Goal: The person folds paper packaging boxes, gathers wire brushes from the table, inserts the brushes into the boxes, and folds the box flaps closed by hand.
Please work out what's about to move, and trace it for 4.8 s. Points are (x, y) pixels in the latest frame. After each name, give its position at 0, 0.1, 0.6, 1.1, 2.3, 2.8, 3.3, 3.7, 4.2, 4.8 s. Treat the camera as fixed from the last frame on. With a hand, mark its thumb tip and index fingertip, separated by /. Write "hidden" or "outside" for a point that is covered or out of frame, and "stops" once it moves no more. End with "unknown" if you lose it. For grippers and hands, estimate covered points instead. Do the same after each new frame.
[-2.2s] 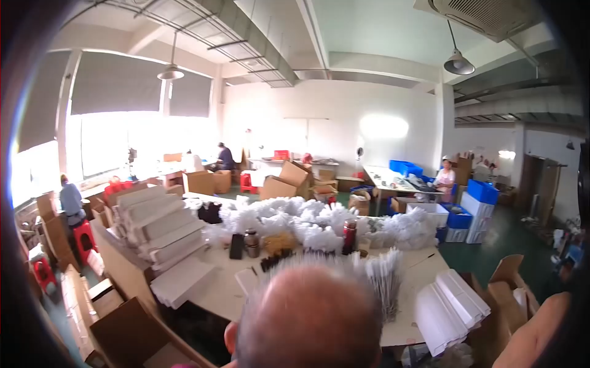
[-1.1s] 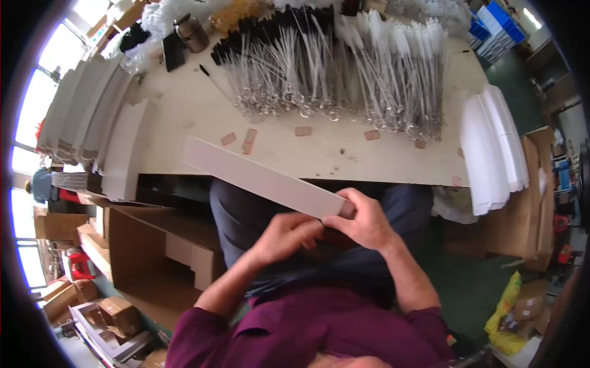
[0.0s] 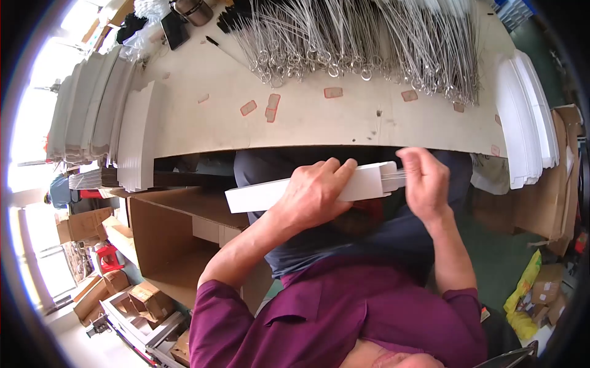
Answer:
long white paper box: (309, 189) (306, 189) (301, 195) (313, 200) (352, 207) (355, 207) (353, 204) (353, 200) (333, 207) (156, 124)
left hand: (344, 195)/(350, 163) (345, 195)/(349, 163) (341, 199)/(343, 164) (348, 201)/(344, 168) (361, 215)/(358, 188) (361, 219)/(358, 189) (358, 217)/(355, 182) (357, 216)/(353, 180) (335, 217)/(330, 194) (159, 144)/(157, 141)
right hand: (407, 152)/(408, 151) (396, 156)/(396, 148) (389, 172)/(390, 163) (379, 187)/(374, 169) (371, 195)/(369, 193) (376, 193)/(376, 200) (364, 207)/(367, 183) (356, 210)/(364, 180) (386, 181)/(388, 156) (410, 155)/(405, 150)

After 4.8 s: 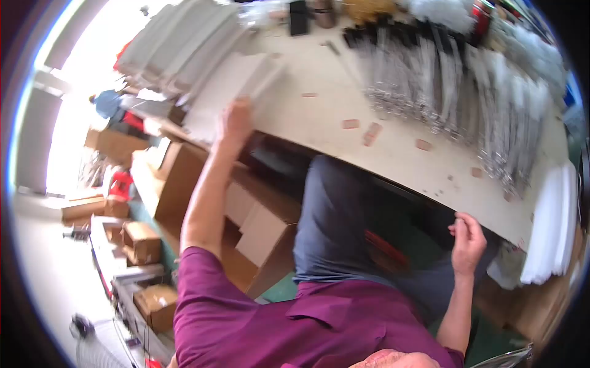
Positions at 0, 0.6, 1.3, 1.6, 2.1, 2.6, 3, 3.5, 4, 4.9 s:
long white paper box: (254, 92) (244, 101) stops
left hand: (246, 111)/(245, 107) (286, 145)/(278, 137) (368, 284)/(366, 283) (355, 292)/(360, 285) (335, 268)/(329, 271) (357, 250)/(352, 250) (364, 247)/(360, 245) (369, 243)/(366, 241) (378, 226)/(380, 224) (409, 159)/(410, 156)
right hand: (460, 220)/(458, 214) (465, 237)/(466, 240) (438, 320)/(441, 330) (434, 313)/(425, 312) (431, 309)/(425, 317) (454, 279)/(449, 281) (446, 277)/(444, 276) (428, 260)/(429, 258) (511, 238)/(510, 238) (527, 263)/(540, 257)

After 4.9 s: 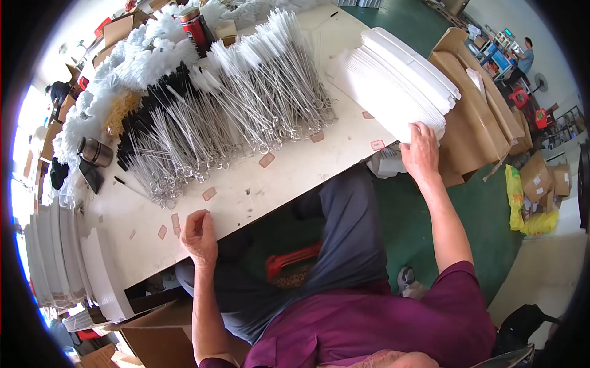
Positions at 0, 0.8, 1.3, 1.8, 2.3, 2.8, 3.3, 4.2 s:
long white paper box: (387, 97) (390, 104) (264, 176) (234, 226) (229, 234) (227, 242) (231, 244) (240, 222)
left hand: (207, 215)/(206, 213) (207, 218)/(206, 214) (264, 234)/(256, 206) (261, 230)/(248, 196) (259, 230)/(250, 200) (263, 232)/(256, 203) (268, 241)/(261, 210) (238, 242)/(220, 211)
right hand: (404, 144)/(411, 125) (424, 134)/(436, 116) (341, 193)/(335, 156) (296, 208)/(286, 180) (288, 213)/(291, 195) (284, 210)/(280, 211) (286, 232)/(275, 199) (282, 219)/(270, 191)

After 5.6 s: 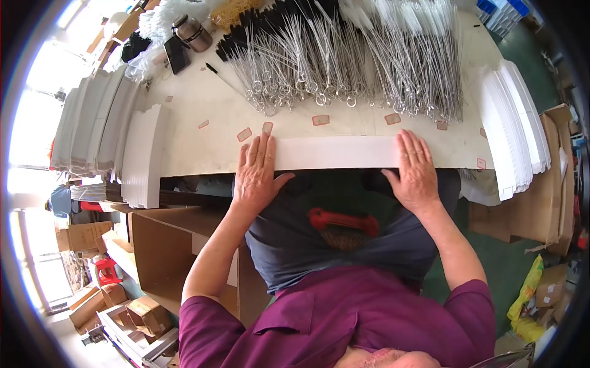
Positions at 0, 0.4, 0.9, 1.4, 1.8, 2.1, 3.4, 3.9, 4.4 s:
long white paper box: (332, 152) (321, 173) (302, 182) (345, 181) (328, 197) (320, 211) (341, 226) (342, 227) (338, 223)
left hand: (292, 176)/(273, 137) (330, 195)/(319, 156) (344, 184)/(337, 151) (346, 197)/(354, 154) (347, 201)/(361, 161) (345, 212)/(354, 172) (342, 235)/(346, 204) (341, 241)/(347, 205) (343, 235)/(343, 199)
right hand: (388, 171)/(399, 136) (398, 173)/(389, 154) (381, 174)/(387, 156) (369, 180)/(360, 176) (365, 186)/(359, 183) (363, 193)/(369, 172) (357, 211)/(358, 215) (358, 214)/(358, 219) (347, 228)/(352, 203)

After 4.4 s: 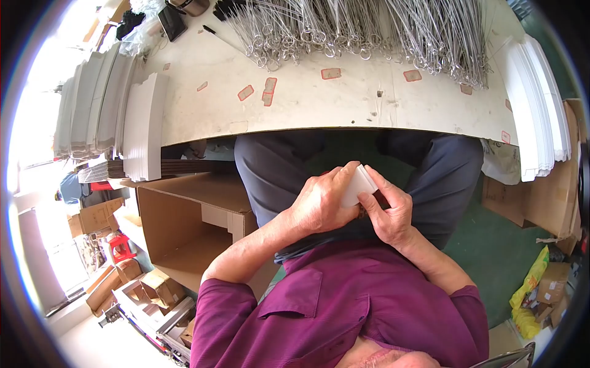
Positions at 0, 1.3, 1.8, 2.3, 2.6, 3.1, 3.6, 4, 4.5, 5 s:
long white paper box: (350, 189) (297, 136) (241, 94) stops
bunch of black-bristled wire brushes: hidden hidden hidden hidden (225, 27) (203, 22) outside (368, 34) (456, 65) (471, 78)
left hand: (355, 203)/(357, 162) (319, 150)/(316, 111) (250, 73)/(242, 57) (248, 42)/(245, 49) (239, 38)/(238, 45) (206, 30)/(210, 32) (202, 30)/(214, 21) (345, 104)/(357, 104) (405, 126)/(400, 135) (416, 75)/(408, 68)
right hand: (360, 195)/(367, 167) (382, 128)/(386, 102) (388, 113)/(389, 106) (388, 111)/(389, 109) (388, 112)/(390, 109) (361, 93)/(360, 88) (333, 78)/(331, 80) (358, 34)/(336, 41) (459, 50)/(436, 46) (473, 70)/(456, 72)

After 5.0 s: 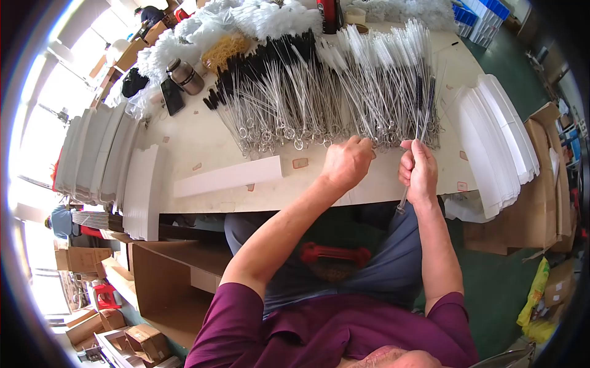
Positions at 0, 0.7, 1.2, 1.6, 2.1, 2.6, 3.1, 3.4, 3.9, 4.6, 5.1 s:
long white paper box: (229, 177) (229, 177) (229, 177) (229, 177) (229, 177) (229, 177) (229, 177) (229, 177) (237, 199) (201, 178) (214, 184)
bunch of black-bristled wire brushes: (417, 147) (390, 134) (363, 108) (366, 105) (311, 183) (318, 197) (329, 199) (340, 202) (352, 205) (324, 234) (324, 240)
bunch of white-bristled wire brushes: (360, 106) (342, 96) (298, 80) (209, 162) (312, 211) (314, 207) (326, 202) (338, 204) (353, 207) (325, 236) (325, 242)
left hand: (371, 154)/(363, 150) (347, 128)/(343, 126) (251, 71)/(264, 72) (127, 110)/(139, 120) (270, 164)/(265, 167) (256, 158)/(258, 155) (268, 173)/(267, 170) (279, 211)/(267, 189) (241, 215)/(226, 190) (181, 165)/(194, 153) (192, 177)/(210, 161)
right hand: (418, 140)/(404, 145) (387, 108)/(376, 119) (358, 95)/(350, 104) (362, 105)/(353, 118) (316, 184)/(304, 204) (329, 208)/(322, 221) (336, 212)/(331, 221) (347, 213)/(341, 221) (360, 212)/(356, 227) (335, 246)/(340, 258) (337, 246)/(341, 266)

